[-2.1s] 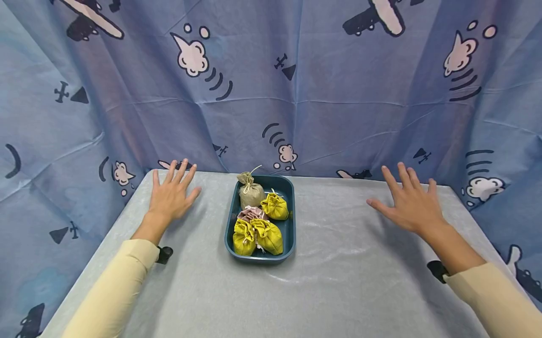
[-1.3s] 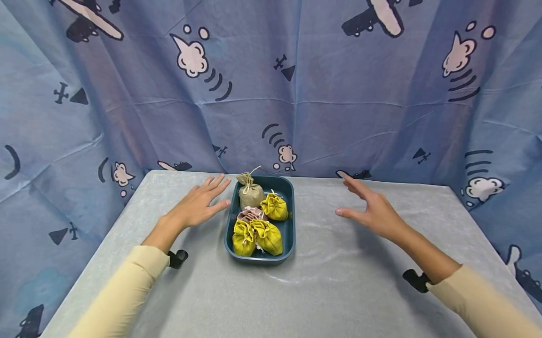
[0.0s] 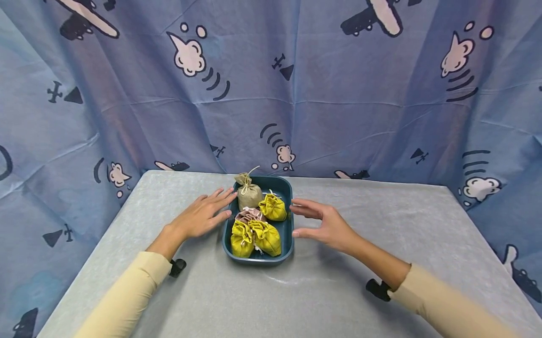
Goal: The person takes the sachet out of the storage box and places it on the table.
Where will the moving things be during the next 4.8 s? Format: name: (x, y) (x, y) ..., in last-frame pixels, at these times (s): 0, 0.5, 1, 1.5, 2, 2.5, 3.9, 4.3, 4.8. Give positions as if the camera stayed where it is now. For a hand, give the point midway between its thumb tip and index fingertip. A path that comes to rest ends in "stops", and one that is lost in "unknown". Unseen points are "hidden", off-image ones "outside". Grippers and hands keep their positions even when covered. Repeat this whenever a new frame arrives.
yellow drawstring sachet: (268, 238) (268, 238) (268, 238) (268, 238) (267, 239) (267, 239) (299, 206) (327, 203) (351, 209)
right hand: (300, 217) (282, 224) (270, 228) (268, 229) (267, 227) (268, 224) (307, 190) (337, 186) (360, 193)

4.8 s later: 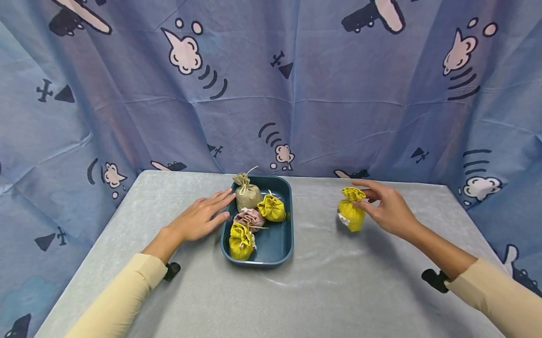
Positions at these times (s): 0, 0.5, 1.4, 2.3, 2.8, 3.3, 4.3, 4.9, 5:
right hand: (360, 194) (373, 199) (356, 192) (314, 191) (296, 196) (283, 202) (272, 204) stops

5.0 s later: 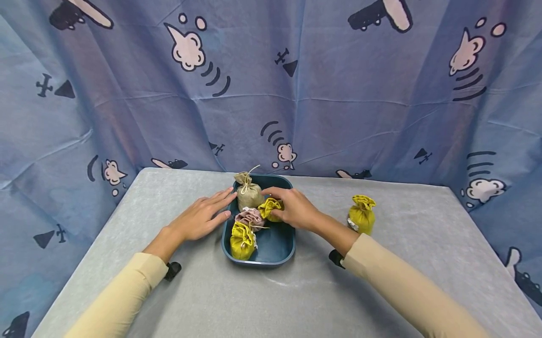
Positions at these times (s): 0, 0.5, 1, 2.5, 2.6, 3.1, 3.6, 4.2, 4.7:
yellow drawstring sachet: (272, 208) (276, 211) (279, 206) (331, 196) (332, 197) (330, 205) (327, 210) (325, 212) (320, 216)
right hand: (274, 204) (278, 200) (283, 192) (337, 179) (339, 181) (336, 189) (333, 196) (335, 194) (338, 186)

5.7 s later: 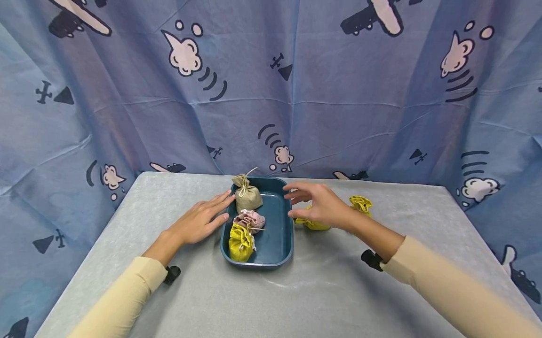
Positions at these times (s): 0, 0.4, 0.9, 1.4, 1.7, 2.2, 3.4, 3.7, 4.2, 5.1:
yellow drawstring sachet: (240, 244) (240, 244) (240, 244) (240, 244) (240, 244) (240, 244) (239, 244) (238, 244) (240, 245) (258, 235)
right hand: (294, 202) (279, 213) (265, 224) (260, 229) (259, 232) (252, 235) (246, 234) (244, 234) (245, 232) (262, 218)

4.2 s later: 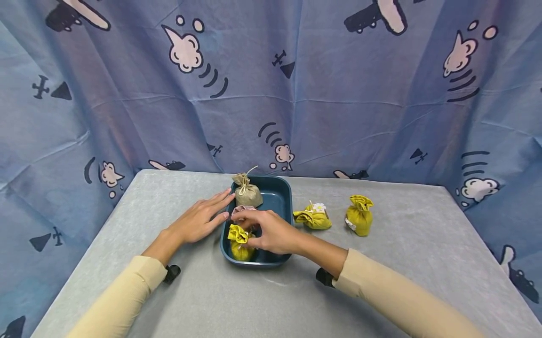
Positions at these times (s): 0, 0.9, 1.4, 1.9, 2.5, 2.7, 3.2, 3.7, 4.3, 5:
yellow drawstring sachet: (240, 244) (261, 234) (280, 224) (310, 217) (344, 225) (350, 232) (358, 238) (359, 240) (354, 233) (354, 233)
right hand: (246, 232) (263, 218) (282, 205) (316, 197) (348, 205) (353, 211) (361, 222) (362, 225) (340, 217) (293, 213)

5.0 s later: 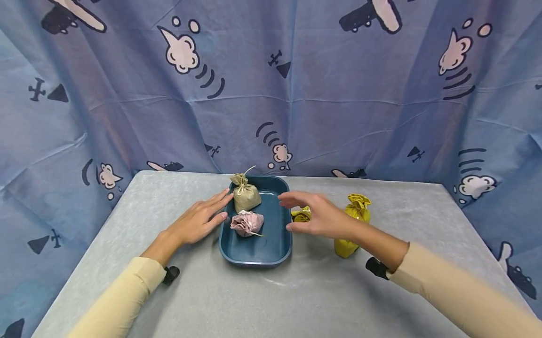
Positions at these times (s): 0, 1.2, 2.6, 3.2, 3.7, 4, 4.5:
pink drawstring sachet: (248, 223) (248, 223) (244, 224) (250, 226) (260, 216) (269, 213) (288, 215)
right hand: (290, 212) (253, 222) (251, 218) (253, 212) (264, 202) (272, 197) (292, 197)

